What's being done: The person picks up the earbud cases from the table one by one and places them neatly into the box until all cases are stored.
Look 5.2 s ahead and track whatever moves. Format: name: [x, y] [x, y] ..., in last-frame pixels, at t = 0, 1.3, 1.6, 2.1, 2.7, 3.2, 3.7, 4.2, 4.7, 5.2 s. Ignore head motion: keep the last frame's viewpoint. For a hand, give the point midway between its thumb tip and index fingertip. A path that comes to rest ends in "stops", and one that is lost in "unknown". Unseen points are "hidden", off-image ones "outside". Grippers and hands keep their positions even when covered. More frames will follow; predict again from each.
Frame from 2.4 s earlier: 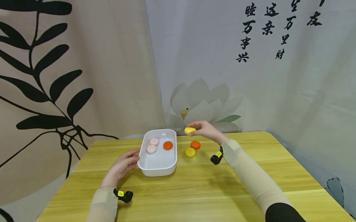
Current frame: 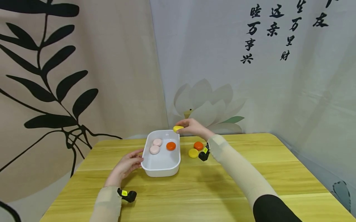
yellow round earbud case: [178, 128] [170, 129] [168, 128] [165, 128] [166, 128] [167, 131] [171, 133] [168, 142] stops
right hand: [173, 129] [165, 130] [163, 129] [161, 129] [161, 129] [163, 131] [166, 133] [168, 134] [169, 133] [171, 131]

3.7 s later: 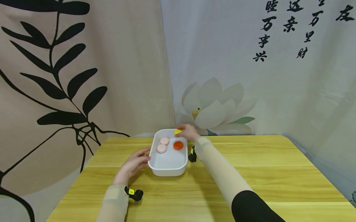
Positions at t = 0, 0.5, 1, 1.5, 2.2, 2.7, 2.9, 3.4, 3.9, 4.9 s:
yellow round earbud case: [178, 132] [176, 141] stops
right hand: [173, 132] [175, 133] [177, 132] [179, 130] [193, 137] [198, 144] [198, 145] [198, 148] [196, 152] [196, 152]

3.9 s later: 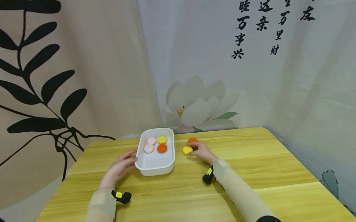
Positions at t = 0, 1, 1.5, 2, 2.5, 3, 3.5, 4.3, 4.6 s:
yellow round earbud case: [187, 150] [188, 150] [188, 150] [188, 148] [189, 144] [190, 144] [190, 140] [189, 136] [189, 135]
right hand: [183, 149] [183, 150] [183, 149] [183, 147] [185, 144] [186, 143] [186, 140] [184, 136] [184, 136]

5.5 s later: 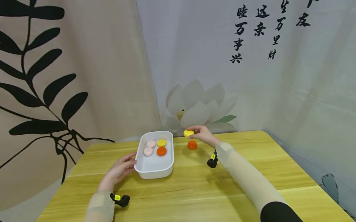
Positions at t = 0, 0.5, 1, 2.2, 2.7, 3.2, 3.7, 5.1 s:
yellow round earbud case: [189, 133] [189, 132] [187, 128] [181, 129] [175, 131] [173, 131] [170, 131] [163, 133]
right hand: [184, 133] [184, 132] [183, 129] [176, 130] [171, 131] [169, 132] [165, 132] [158, 134]

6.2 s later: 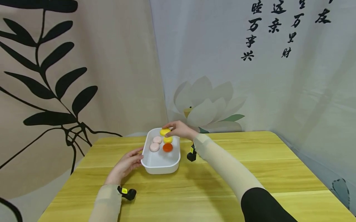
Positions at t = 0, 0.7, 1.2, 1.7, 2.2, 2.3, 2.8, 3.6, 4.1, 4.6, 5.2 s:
yellow round earbud case: [165, 132] [159, 132] [157, 135] [155, 138] [153, 141] [153, 141] [153, 145] [154, 161] stops
right hand: [161, 133] [155, 133] [152, 135] [150, 138] [149, 141] [149, 141] [150, 145] [149, 148] [150, 148] [151, 145] [158, 131]

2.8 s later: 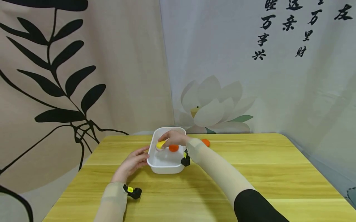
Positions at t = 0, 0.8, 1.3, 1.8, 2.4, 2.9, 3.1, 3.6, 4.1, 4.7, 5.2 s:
yellow round earbud case: [161, 145] [162, 161] stops
right hand: [157, 145] [156, 147] [157, 147] [158, 145] [165, 131] [184, 123] [189, 123] [197, 125] [203, 130] [203, 135] [200, 139]

